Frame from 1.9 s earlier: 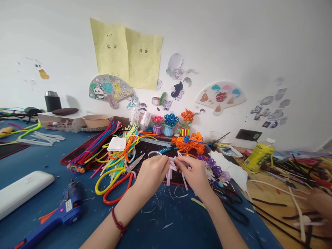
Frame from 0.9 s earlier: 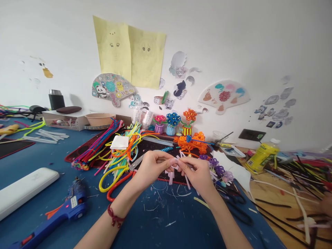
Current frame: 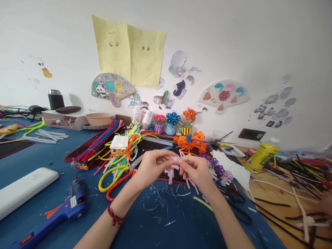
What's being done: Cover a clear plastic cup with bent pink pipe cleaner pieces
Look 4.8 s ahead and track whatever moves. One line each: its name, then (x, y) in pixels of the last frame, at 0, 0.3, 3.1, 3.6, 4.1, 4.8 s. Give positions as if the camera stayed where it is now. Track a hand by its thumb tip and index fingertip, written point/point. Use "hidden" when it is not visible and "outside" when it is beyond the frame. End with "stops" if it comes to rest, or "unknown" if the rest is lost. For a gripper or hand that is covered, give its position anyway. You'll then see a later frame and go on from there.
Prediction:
pink pipe cleaner piece: hidden hidden (168, 143) (168, 145) (170, 160) (181, 155)
left hand: (179, 163)/(179, 159) (177, 163)/(176, 165) (163, 136)/(159, 138) (169, 147)/(170, 146) (182, 160)/(184, 159) (178, 165)/(173, 176)
right hand: (179, 159)/(178, 169) (177, 161)/(177, 172) (181, 181)/(174, 179) (175, 150)/(175, 151) (182, 150)/(183, 152) (189, 148)/(190, 148)

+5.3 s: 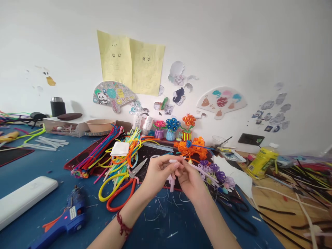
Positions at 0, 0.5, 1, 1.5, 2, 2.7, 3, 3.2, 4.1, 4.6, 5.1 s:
pink pipe cleaner piece: (175, 162) (182, 160) (181, 160) (183, 161) (181, 160) (181, 161) (182, 162) (182, 162) (180, 163) stops
left hand: (182, 164)/(184, 165) (183, 164)/(180, 179) (181, 161)/(177, 177) (180, 164)/(180, 174) (175, 157)/(175, 167) (178, 161)/(177, 167) (179, 163)/(177, 172) (180, 164)/(178, 173) (174, 169)/(177, 167) (174, 169)/(174, 171) (171, 172)/(174, 176)

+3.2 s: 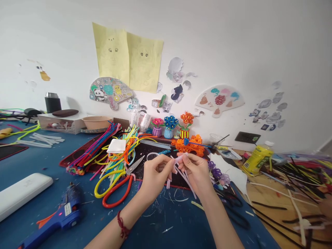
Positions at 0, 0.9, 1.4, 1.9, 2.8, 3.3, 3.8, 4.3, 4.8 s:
pink pipe cleaner piece: (178, 159) (176, 160) (176, 160) (176, 161) (176, 161) (171, 159) (169, 164) (173, 165) (174, 170)
left hand: (175, 161)/(174, 170) (170, 166)/(173, 165) (170, 167)/(170, 168) (167, 169)/(170, 174) (167, 169)/(169, 175) (166, 153)/(167, 156) (170, 159)/(169, 168) (174, 164)/(172, 172) (172, 162)/(172, 165)
right hand: (182, 156)/(179, 155) (179, 155)/(179, 157) (180, 155)/(180, 158) (180, 155)/(180, 158) (181, 155)/(181, 157) (177, 160)/(175, 158) (168, 170)/(168, 179) (172, 164)/(173, 167) (172, 164)/(170, 166)

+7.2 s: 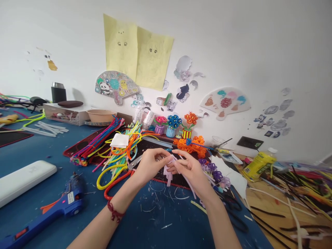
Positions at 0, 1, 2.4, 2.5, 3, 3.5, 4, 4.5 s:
pink pipe cleaner piece: hidden hidden (169, 152) (170, 152) (172, 152) (172, 154) (172, 151) (175, 157)
left hand: (173, 157)/(172, 159) (167, 154)/(170, 159) (170, 149)/(171, 152) (170, 149)/(172, 153) (173, 151)/(171, 150) (175, 153)/(174, 154) (172, 150)/(172, 152) (176, 153)/(174, 162)
right hand: (175, 161)/(172, 152) (178, 164)/(179, 174) (180, 157)/(179, 156) (181, 156)/(179, 155) (181, 157)/(181, 154) (181, 157)/(181, 157) (183, 156)/(182, 156) (185, 156)/(183, 155)

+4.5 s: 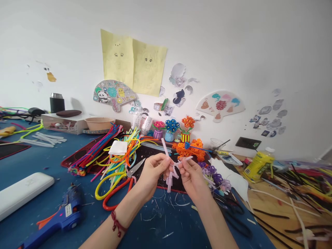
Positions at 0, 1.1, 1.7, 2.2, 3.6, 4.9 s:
pink pipe cleaner piece: (172, 163) (180, 171) (178, 163) (177, 164) (176, 161) (171, 166)
left hand: (173, 158)/(172, 167) (181, 176)/(176, 186) (176, 171)/(178, 167) (174, 167)/(173, 169) (172, 165)/(171, 167) (166, 165)/(166, 174)
right hand: (182, 160)/(181, 160) (185, 163)/(178, 167) (182, 158)/(182, 160) (182, 158)/(182, 161) (185, 157)/(185, 159) (173, 165)/(171, 171)

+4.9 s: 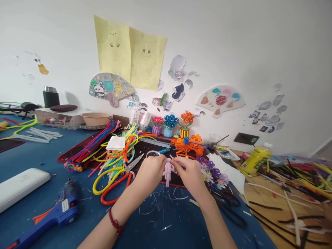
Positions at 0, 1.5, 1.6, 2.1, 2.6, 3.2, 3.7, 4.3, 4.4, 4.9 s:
pink pipe cleaner piece: (170, 161) (171, 160) (172, 160) (173, 167) (172, 168) (170, 168) (170, 166) stops
left hand: (164, 161)/(165, 169) (169, 156)/(169, 159) (167, 153)/(168, 155) (172, 159)/(170, 164) (170, 162)/(171, 164) (169, 162)/(171, 164) (167, 159)/(166, 162) (164, 159)/(164, 161) (163, 158)/(163, 161) (163, 156)/(161, 159)
right hand: (171, 161)/(169, 166) (173, 159)/(171, 166) (174, 158)/(172, 164) (173, 163)/(170, 174) (170, 165)/(168, 170) (167, 169)/(167, 177) (168, 168)/(169, 177) (172, 171)/(175, 172) (172, 170)/(175, 171) (174, 169)/(175, 168)

